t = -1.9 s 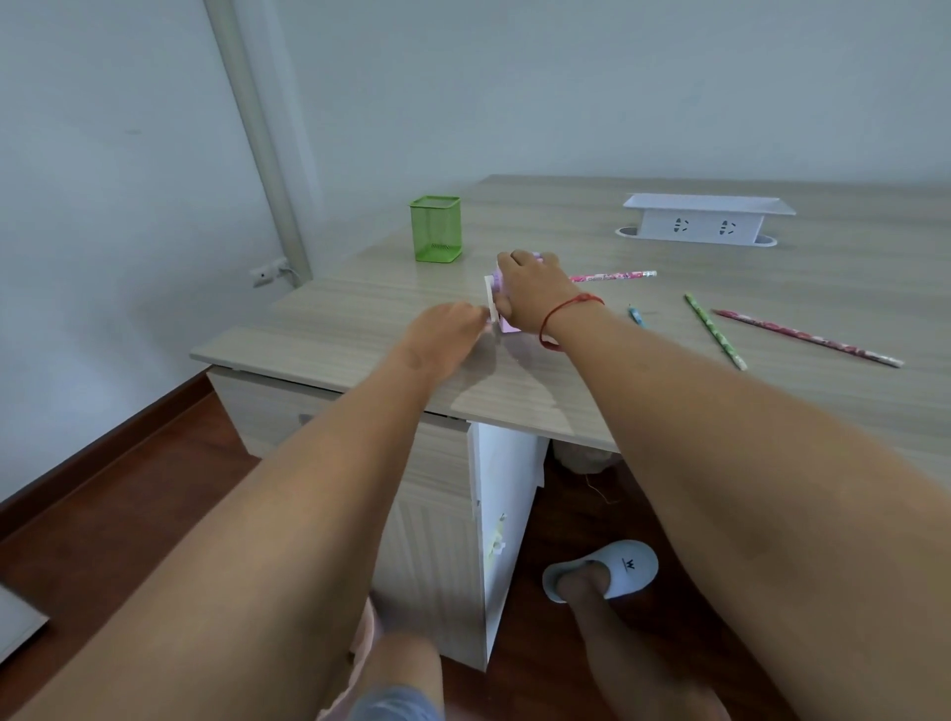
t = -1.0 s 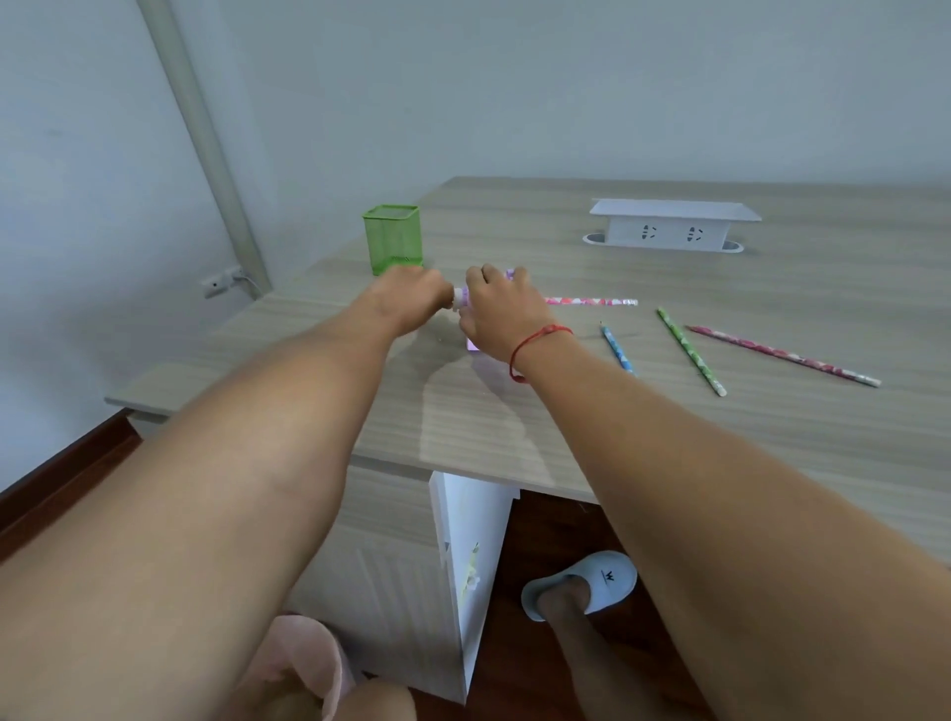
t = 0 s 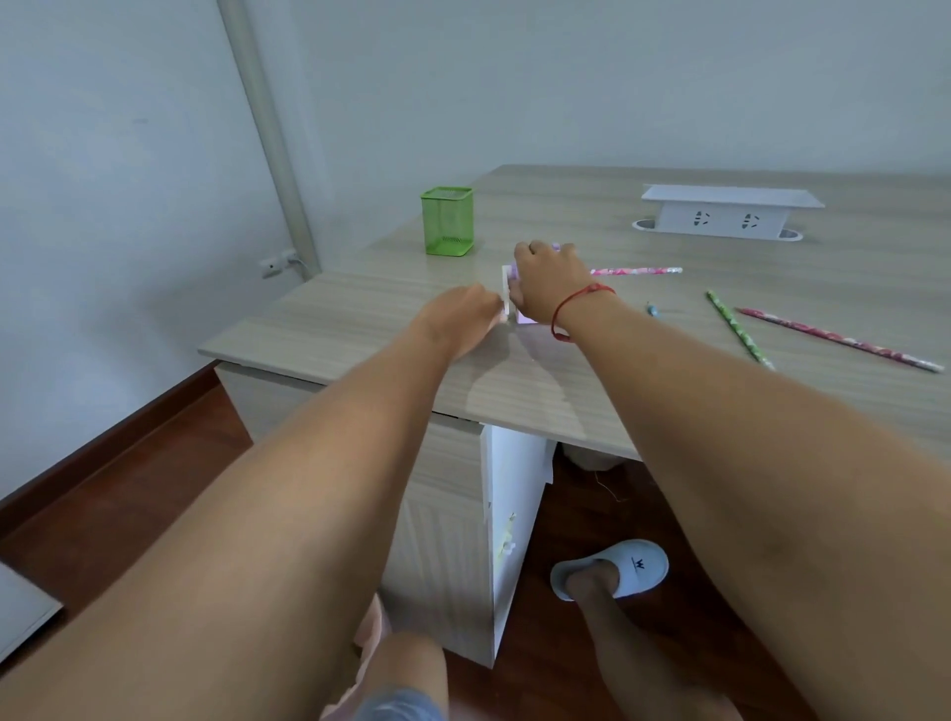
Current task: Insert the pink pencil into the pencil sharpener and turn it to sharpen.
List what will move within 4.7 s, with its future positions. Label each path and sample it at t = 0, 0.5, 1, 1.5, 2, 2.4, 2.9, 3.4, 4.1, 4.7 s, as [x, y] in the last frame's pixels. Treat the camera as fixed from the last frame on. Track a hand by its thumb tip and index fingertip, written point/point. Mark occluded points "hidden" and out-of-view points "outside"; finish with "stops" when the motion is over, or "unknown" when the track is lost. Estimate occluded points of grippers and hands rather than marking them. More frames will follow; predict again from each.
pink patterned pencil: [626, 271] [626, 271] [626, 271] [626, 271] [626, 271] [626, 271] [626, 271] [626, 271] [613, 288] [632, 292]
left hand: [490, 311]/[480, 318] [483, 269]/[478, 273] [498, 240]/[480, 246] [489, 313]/[484, 315] [484, 269]/[482, 273] [503, 235]/[483, 239] [497, 307]/[487, 308] [484, 294]/[481, 299] [535, 252]/[532, 267] [533, 259]/[534, 267]
right hand: [521, 266]/[530, 247] [516, 279]/[527, 263] [520, 272]/[530, 253] [515, 266]/[528, 248] [519, 273]/[528, 256] [519, 273]/[528, 255] [514, 269]/[525, 253] [552, 284]/[560, 246] [591, 278]/[574, 278] [614, 279]/[596, 280]

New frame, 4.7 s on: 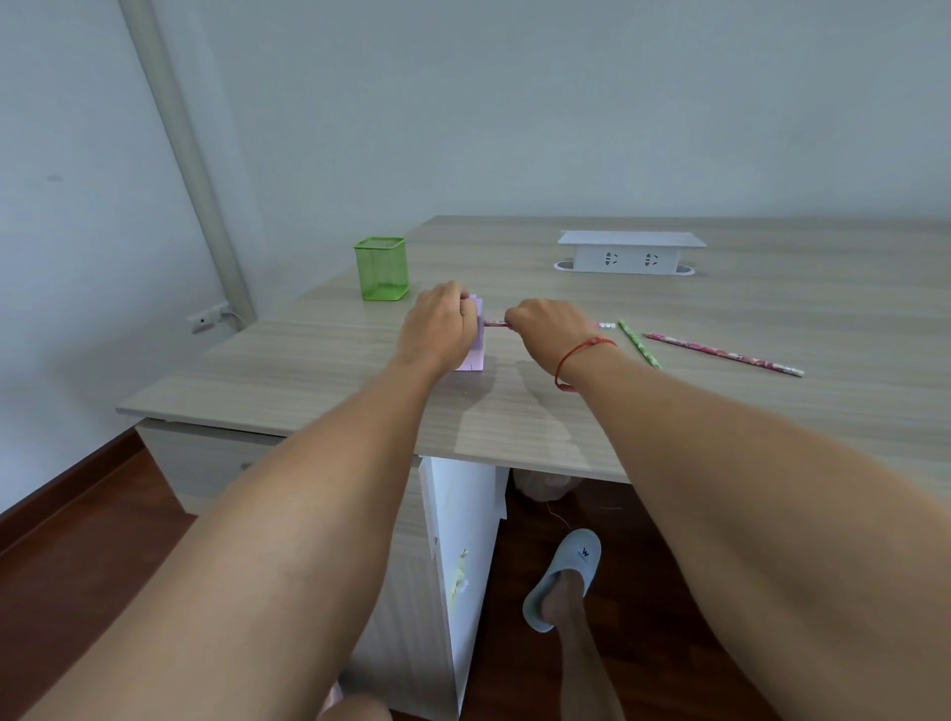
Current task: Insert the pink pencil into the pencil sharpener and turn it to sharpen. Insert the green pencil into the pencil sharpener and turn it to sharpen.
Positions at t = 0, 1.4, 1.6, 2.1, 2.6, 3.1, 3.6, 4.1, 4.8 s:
pink hand-crank pencil sharpener: [470, 336] [505, 337] [505, 337] [504, 339] [504, 338] [506, 339] [504, 340] [507, 339] [480, 344]
pink patterned pencil: [547, 324] [640, 382] stops
green patterned pencil: [642, 348] [649, 351] [644, 353] [585, 326] [590, 329] [587, 331] [570, 328] [567, 328] [579, 322]
left hand: [459, 299]/[462, 307] [492, 302]/[496, 306] [489, 300]/[495, 308] [489, 298]/[496, 310] [489, 297]/[498, 308] [489, 297]/[497, 307] [486, 297]/[494, 303] [496, 304]/[500, 310] [440, 353]/[445, 358]
right hand: [533, 313]/[518, 316] [657, 341]/[661, 333] [664, 345]/[656, 339] [622, 322]/[595, 316] [630, 324]/[611, 318] [625, 325]/[601, 321] [597, 320]/[582, 323] [578, 317]/[562, 318] [465, 353]/[471, 305]

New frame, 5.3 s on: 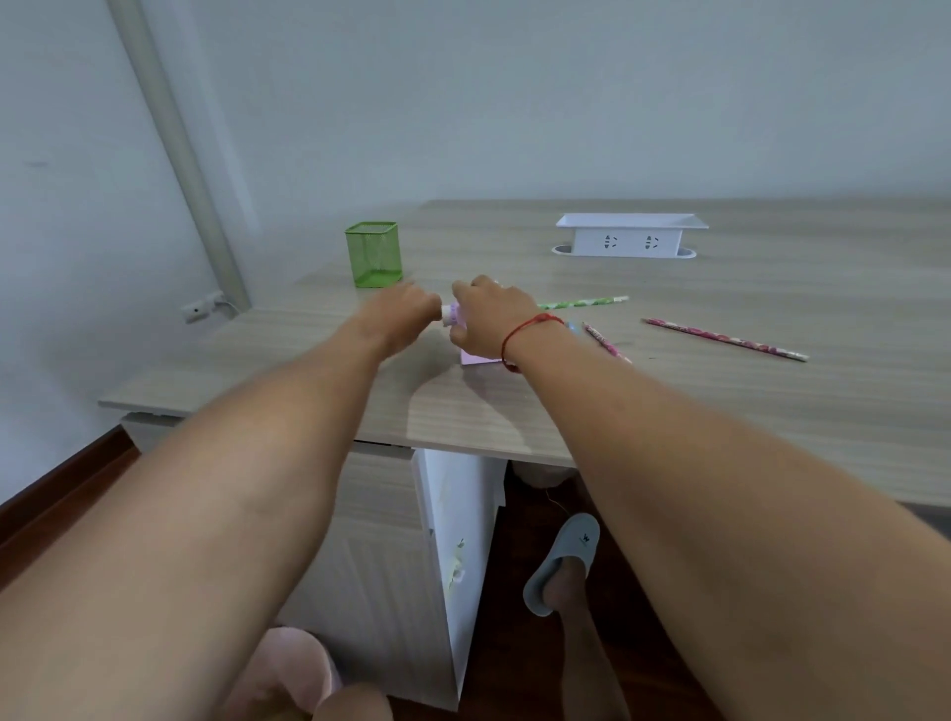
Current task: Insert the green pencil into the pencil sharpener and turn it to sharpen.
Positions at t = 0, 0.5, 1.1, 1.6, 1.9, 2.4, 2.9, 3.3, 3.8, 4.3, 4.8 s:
left hand: [417, 310]/[425, 312] [417, 292]/[425, 289] [431, 349]/[431, 353] [421, 278]/[426, 282] [429, 276]/[418, 289] [422, 343]/[428, 348] [446, 314]/[436, 312] [434, 271]/[421, 283] [435, 326]/[424, 331] [439, 332]/[436, 333] [434, 267]/[428, 271]
right hand: [454, 320]/[463, 300] [453, 318]/[467, 295] [453, 319]/[464, 300] [462, 314]/[466, 291] [458, 309]/[470, 292] [456, 312]/[472, 293] [460, 318]/[468, 293] [459, 311]/[470, 285] stops

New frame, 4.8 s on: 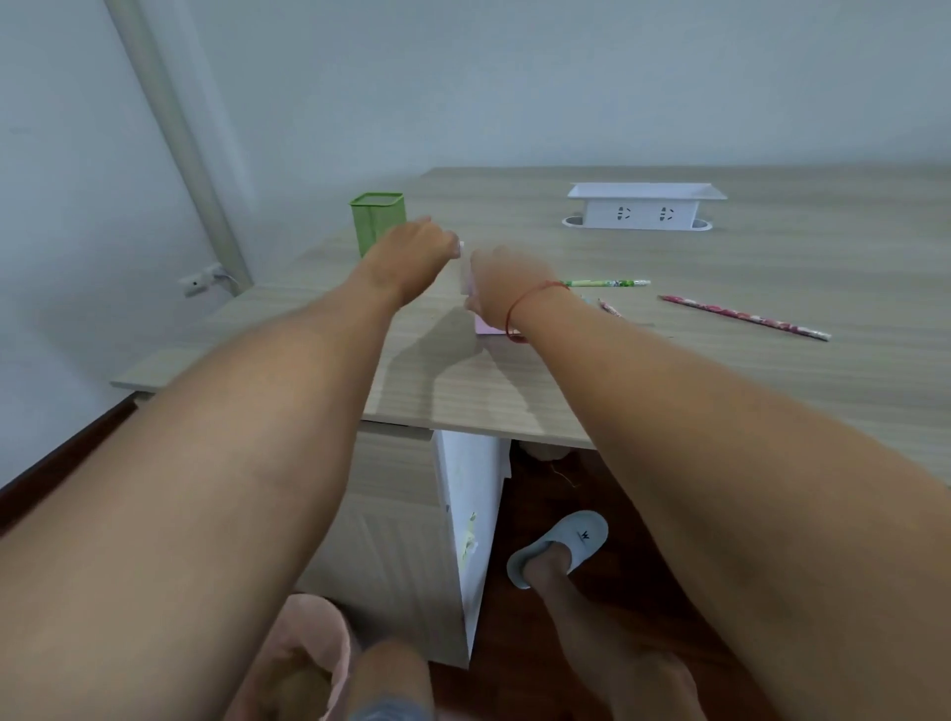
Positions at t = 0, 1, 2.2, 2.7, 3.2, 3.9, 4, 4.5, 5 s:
left hand: [448, 243]/[441, 247] [450, 306]/[447, 306] [433, 246]/[448, 249] [437, 251]/[438, 256] [446, 316]/[446, 318] [447, 315]/[446, 318] [451, 315]/[448, 319] [450, 294]/[449, 293] [451, 241]/[443, 248]

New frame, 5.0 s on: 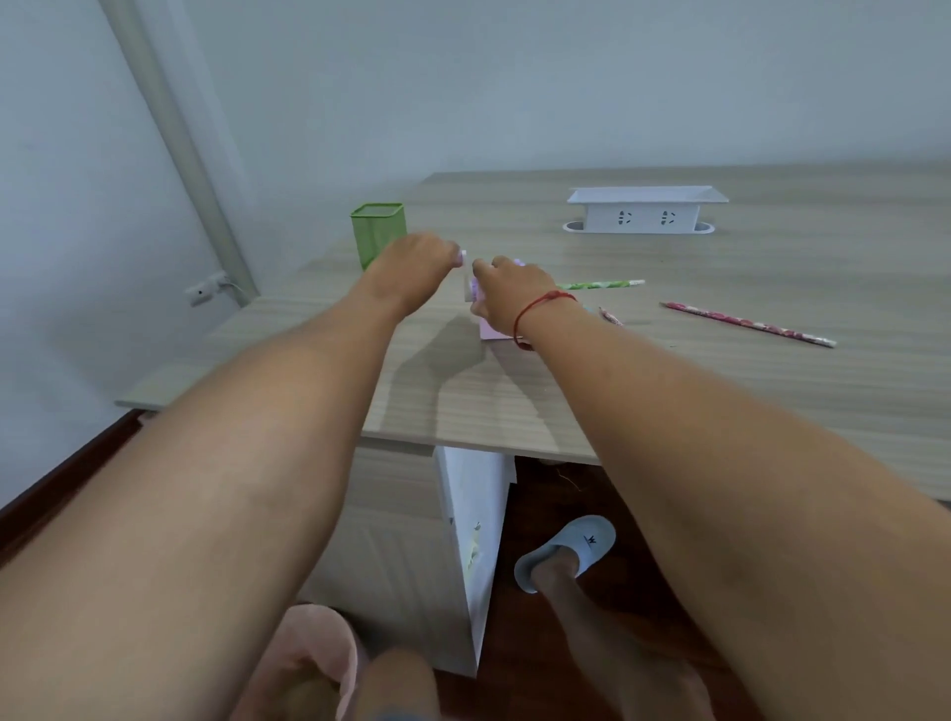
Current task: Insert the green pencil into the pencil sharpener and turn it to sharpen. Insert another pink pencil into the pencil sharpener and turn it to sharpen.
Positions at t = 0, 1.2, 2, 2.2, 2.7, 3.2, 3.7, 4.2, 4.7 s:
pink hand-crank pencil sharpener: [490, 305] [489, 306] [489, 310] [489, 306] [501, 298] [502, 300] [548, 302] stops
green patterned pencil: [591, 284] [591, 284] [591, 284] [591, 284] [574, 282] [570, 283] [666, 294] [680, 349] [664, 352]
left hand: [450, 253]/[442, 260] [458, 305]/[456, 301] [454, 316]/[455, 314] [455, 317]/[457, 320] [453, 312]/[450, 314] [486, 261]/[487, 275] [529, 263]/[532, 273] stops
right hand: [479, 298]/[484, 278] [476, 302]/[479, 272] [475, 294]/[479, 271] [477, 300]/[479, 272] [553, 286]/[544, 284] [541, 276]/[533, 281] [651, 291]/[658, 290] [670, 310]/[667, 308] [735, 310]/[723, 300]

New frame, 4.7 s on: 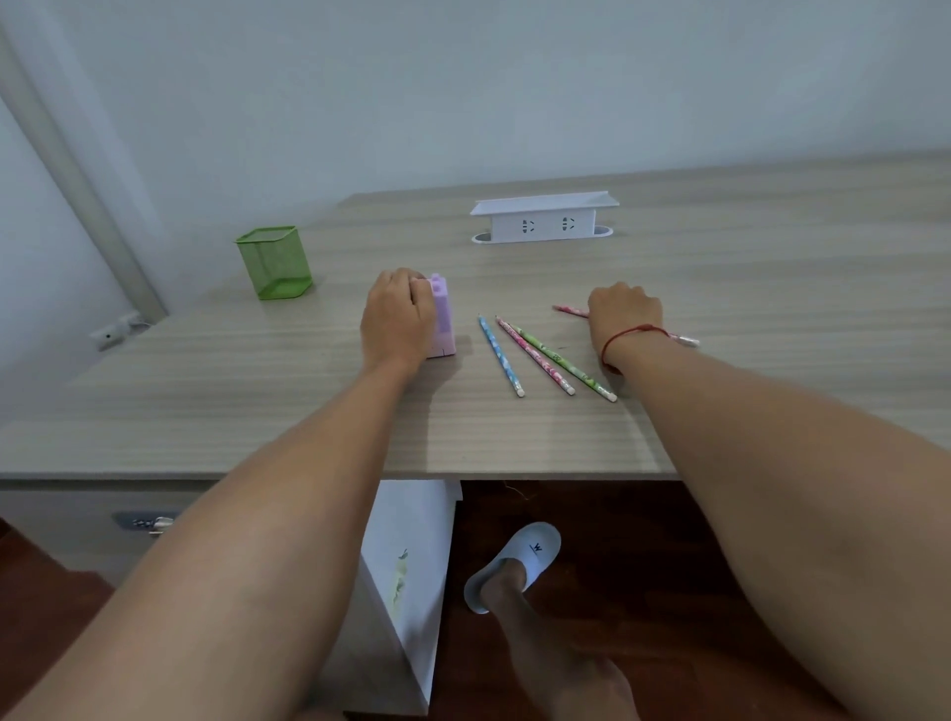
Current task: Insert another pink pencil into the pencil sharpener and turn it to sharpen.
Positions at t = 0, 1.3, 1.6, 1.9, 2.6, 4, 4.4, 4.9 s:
pink hand-crank pencil sharpener: [438, 317] [375, 337] [372, 338] [356, 342] [353, 347] [340, 350] [348, 345] [344, 341]
pink patterned pencil: [624, 324] [455, 309] stops
left hand: [407, 278]/[418, 287] [344, 292]/[361, 302] [346, 292]/[358, 304] [303, 301]/[309, 289] [316, 360]/[318, 365] [299, 357]/[300, 359] [307, 372]/[306, 377] [289, 320]/[292, 324]
right hand: [616, 308]/[609, 299] [431, 302]/[425, 303] [432, 303]/[423, 305] [390, 324]/[342, 277] [323, 340]/[337, 310] [324, 335]/[343, 308] [328, 335]/[341, 307] [332, 338]/[340, 305]

